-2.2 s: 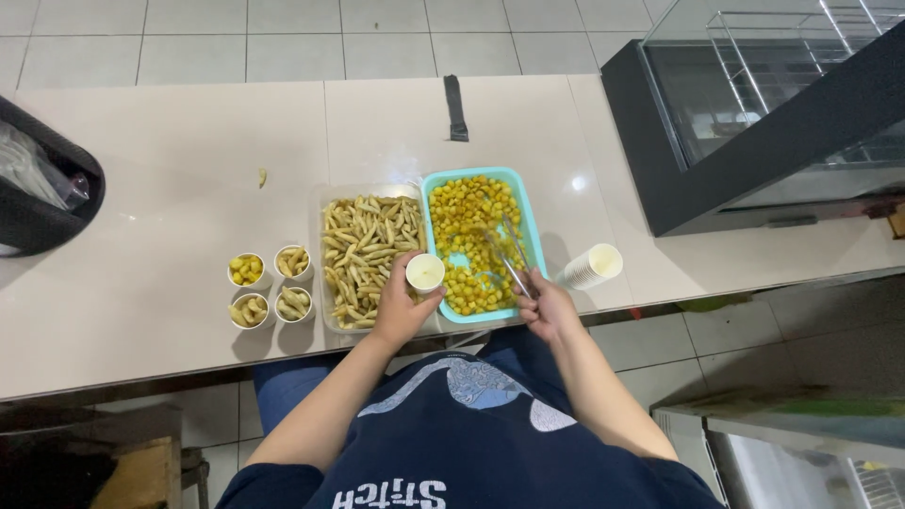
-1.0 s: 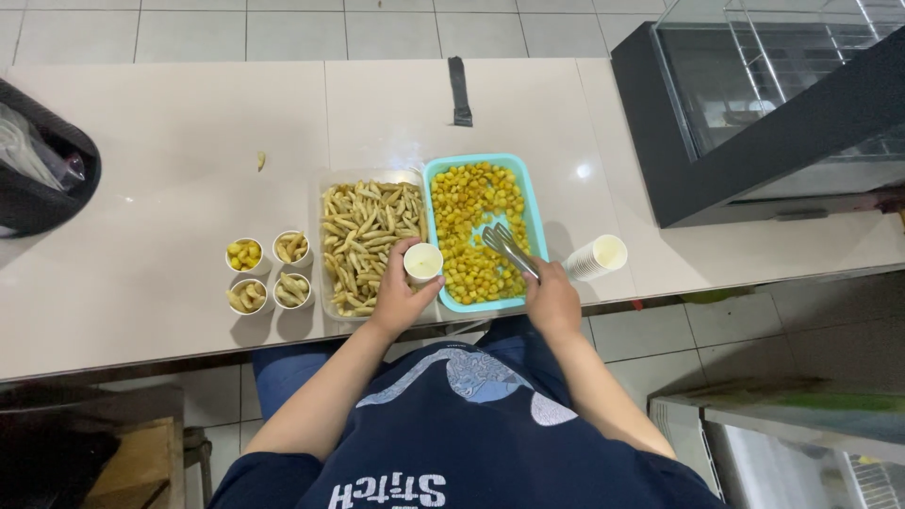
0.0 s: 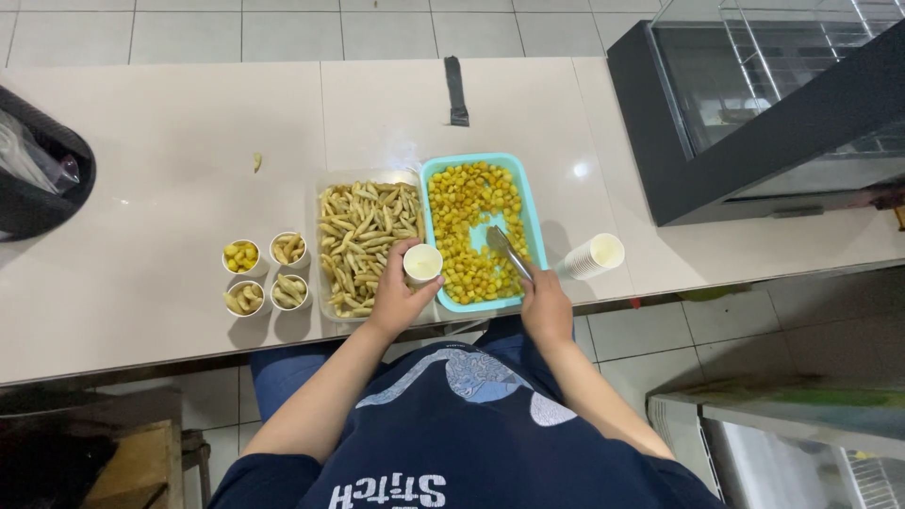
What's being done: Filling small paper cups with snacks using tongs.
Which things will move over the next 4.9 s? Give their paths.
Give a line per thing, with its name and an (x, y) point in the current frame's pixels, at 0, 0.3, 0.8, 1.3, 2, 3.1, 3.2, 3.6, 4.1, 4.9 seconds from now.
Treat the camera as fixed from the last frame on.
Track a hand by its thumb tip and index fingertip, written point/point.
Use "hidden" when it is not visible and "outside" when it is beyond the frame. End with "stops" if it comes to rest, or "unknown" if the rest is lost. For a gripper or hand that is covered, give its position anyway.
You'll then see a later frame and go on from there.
metal tongs: (512, 254) (515, 251) (466, 270) (485, 252) (515, 263) (499, 250) (512, 250) (521, 262) (475, 248) (508, 244)
right hand: (526, 282)/(528, 265) (530, 277)/(533, 260) (496, 293)/(491, 272) (505, 284)/(504, 261) (537, 278)/(539, 273) (525, 259)/(502, 266) (535, 258)/(510, 263) (546, 275)/(546, 282) (496, 265)/(496, 274) (529, 252)/(509, 254)

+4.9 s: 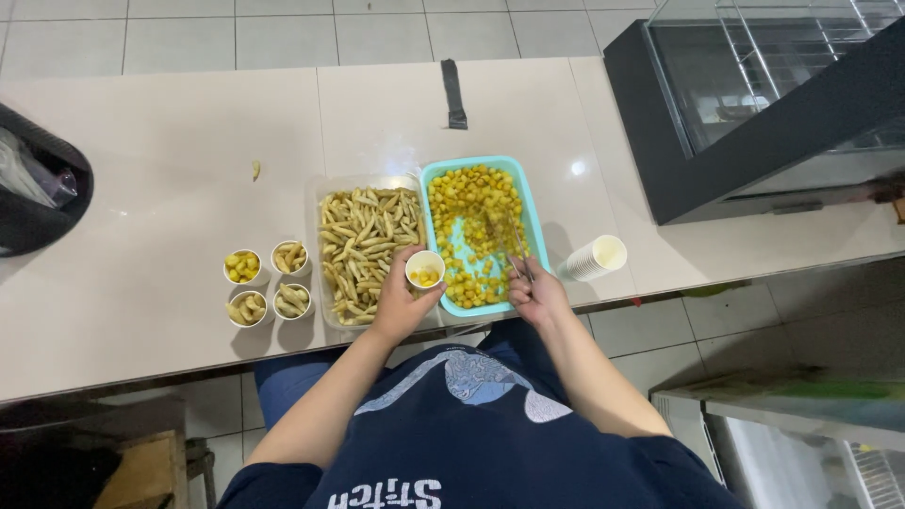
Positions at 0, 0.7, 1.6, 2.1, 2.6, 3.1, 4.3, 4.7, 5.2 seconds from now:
metal tongs: (509, 247) (514, 226) (523, 251) (521, 247) (511, 266) (515, 264) (514, 264) (499, 291) (475, 259)
right hand: (531, 256)/(511, 258) (524, 250)/(529, 234) (533, 275)/(534, 260) (534, 273)/(539, 259) (528, 291)/(532, 273) (533, 288)/(534, 275) (540, 284)/(539, 272) (526, 298)/(529, 306) (498, 266)/(487, 275)

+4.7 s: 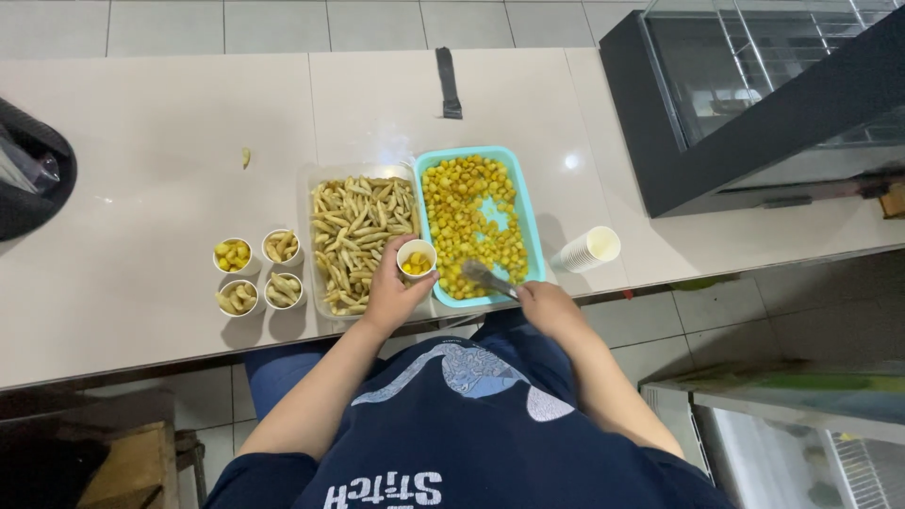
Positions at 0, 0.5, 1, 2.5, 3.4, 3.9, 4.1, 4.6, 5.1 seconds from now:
metal tongs: (492, 281) (469, 249) (511, 240) (475, 236) (505, 220) (482, 204) (479, 222) (484, 253) (514, 234)
right hand: (520, 288)/(523, 296) (491, 256)/(480, 265) (529, 249)/(507, 250) (492, 254)/(500, 235) (516, 243)/(518, 241) (498, 224)/(506, 217) (499, 239)/(504, 225) (505, 280)/(512, 264) (526, 257)/(535, 248)

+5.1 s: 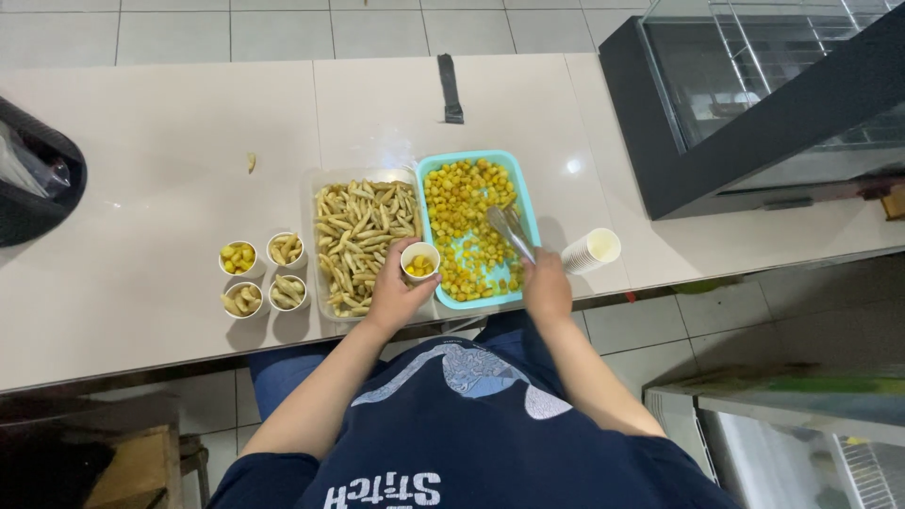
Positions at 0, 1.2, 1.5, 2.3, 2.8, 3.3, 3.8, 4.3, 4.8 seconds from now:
metal tongs: (515, 238) (482, 234) (492, 236) (459, 256) (508, 252) (510, 273) (467, 235) (470, 219) (500, 216)
right hand: (527, 260)/(536, 250) (503, 258)/(503, 246) (514, 261)/(517, 249) (489, 283)/(488, 264) (527, 274)/(534, 264) (533, 285)/(536, 288) (486, 255)/(483, 265) (495, 233)/(478, 239) (513, 241)/(508, 238)

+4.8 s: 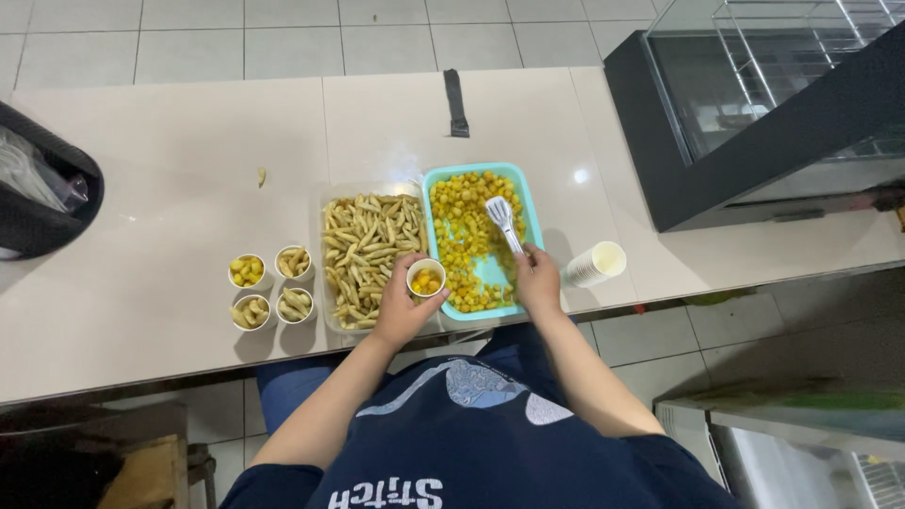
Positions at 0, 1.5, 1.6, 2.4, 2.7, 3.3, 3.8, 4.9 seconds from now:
metal tongs: (508, 229) (479, 285) (478, 290) (510, 281) (530, 261) (507, 263) (480, 254) (469, 280)
right hand: (520, 255)/(515, 251) (509, 307)/(506, 288) (505, 316)/(500, 297) (531, 303)/(526, 289) (549, 287)/(551, 272) (531, 290)/(535, 269) (496, 278)/(500, 259) (504, 302)/(497, 284)

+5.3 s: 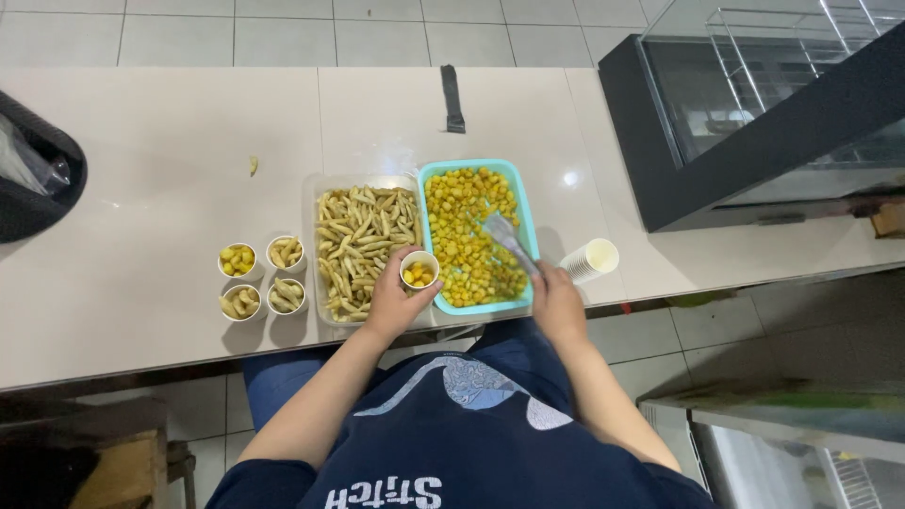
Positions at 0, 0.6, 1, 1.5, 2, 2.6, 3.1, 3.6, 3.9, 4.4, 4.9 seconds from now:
metal tongs: (515, 247) (514, 259) (494, 286) (487, 249) (520, 261) (514, 248) (496, 227) (501, 249) (516, 272) (475, 226) (480, 264)
right hand: (532, 277)/(533, 262) (530, 287)/(535, 272) (523, 296)/(523, 297) (508, 257)/(491, 265) (544, 275)/(527, 281) (529, 271)/(529, 279) (507, 244)/(509, 240) (520, 278)/(524, 258) (540, 288)/(540, 289) (492, 245)/(495, 242) (505, 288)/(507, 268)

